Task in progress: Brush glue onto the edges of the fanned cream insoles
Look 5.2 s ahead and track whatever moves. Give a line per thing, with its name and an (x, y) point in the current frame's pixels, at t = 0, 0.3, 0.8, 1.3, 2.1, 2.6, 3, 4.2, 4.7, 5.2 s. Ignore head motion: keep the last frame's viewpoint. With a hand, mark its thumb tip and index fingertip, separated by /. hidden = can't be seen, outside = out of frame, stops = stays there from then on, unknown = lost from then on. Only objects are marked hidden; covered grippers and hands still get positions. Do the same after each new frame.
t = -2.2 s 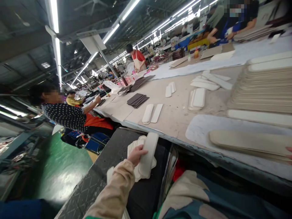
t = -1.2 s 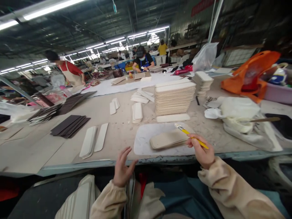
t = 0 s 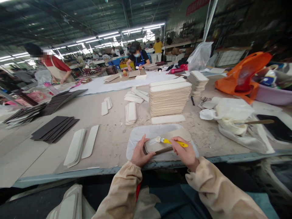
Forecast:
yellow-handled glue brush: (172, 142) (188, 137) (177, 142) (166, 148) (188, 141) (179, 146) (187, 142) (191, 142) stops
right hand: (172, 140)/(171, 144) (188, 134)/(187, 138) (179, 141)/(178, 145) (166, 146)/(166, 150) (187, 139)/(187, 144) (180, 144)/(180, 149) (187, 139)/(187, 144) (190, 140)/(190, 144) (193, 138)/(192, 141) (192, 138)/(191, 141)

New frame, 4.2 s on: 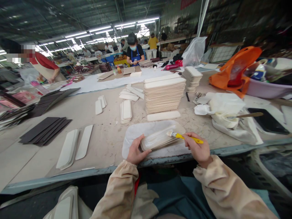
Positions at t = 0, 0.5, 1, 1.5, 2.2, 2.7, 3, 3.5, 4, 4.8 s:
yellow-handled glue brush: (185, 137) (187, 135) (187, 136) (187, 136) (194, 133) (191, 133) (192, 133) (191, 137) (193, 135) (193, 134)
right hand: (184, 135)/(184, 140) (187, 134)/(186, 137) (187, 134)/(186, 137) (187, 134)/(186, 137) (194, 131)/(193, 133) (191, 131)/(189, 134) (191, 132)/(189, 133) (189, 136)/(188, 138) (192, 134)/(190, 137) (193, 133)/(190, 136)

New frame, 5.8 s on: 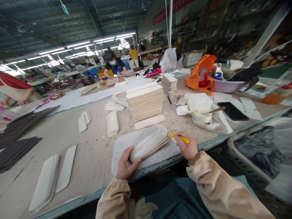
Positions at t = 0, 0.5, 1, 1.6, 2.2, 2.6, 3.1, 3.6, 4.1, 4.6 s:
yellow-handled glue brush: (177, 137) (163, 149) (161, 150) (157, 154) (161, 150) (162, 150) (162, 148) (158, 152) (160, 149) (171, 141)
right hand: (175, 136)/(174, 139) (162, 149)/(162, 153) (161, 150)/(160, 154) (156, 154)/(157, 159) (160, 150)/(160, 154) (161, 150)/(161, 154) (162, 149)/(162, 152) (158, 152)/(158, 157) (160, 148)/(160, 152) (170, 142)/(170, 144)

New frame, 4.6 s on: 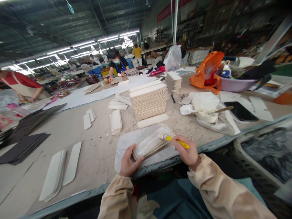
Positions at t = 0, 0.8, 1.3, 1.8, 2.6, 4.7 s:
yellow-handled glue brush: (174, 141) (184, 133) (173, 134) (173, 134) (154, 159) (178, 132)
left hand: (141, 158)/(135, 145) (141, 157)/(134, 145) (141, 157)/(134, 144) (141, 157)/(134, 144) (141, 158)/(132, 143) (103, 156)/(106, 154)
right hand: (173, 141)/(173, 144) (182, 133)/(181, 134) (173, 135)/(171, 136) (173, 135)/(171, 135) (155, 158)/(154, 163) (174, 137)/(174, 135)

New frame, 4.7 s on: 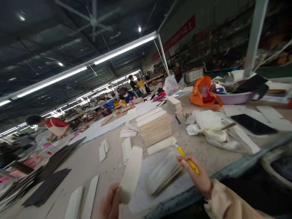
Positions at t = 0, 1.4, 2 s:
yellow-handled glue brush: (186, 158) (176, 143) (176, 145)
single cream insole: (131, 174) (164, 169) (164, 170)
left hand: (118, 190)/(121, 188) (152, 177)/(148, 176) (147, 174)/(148, 174)
right hand: (183, 163)/(183, 161) (170, 148)/(174, 147) (171, 148)/(174, 148)

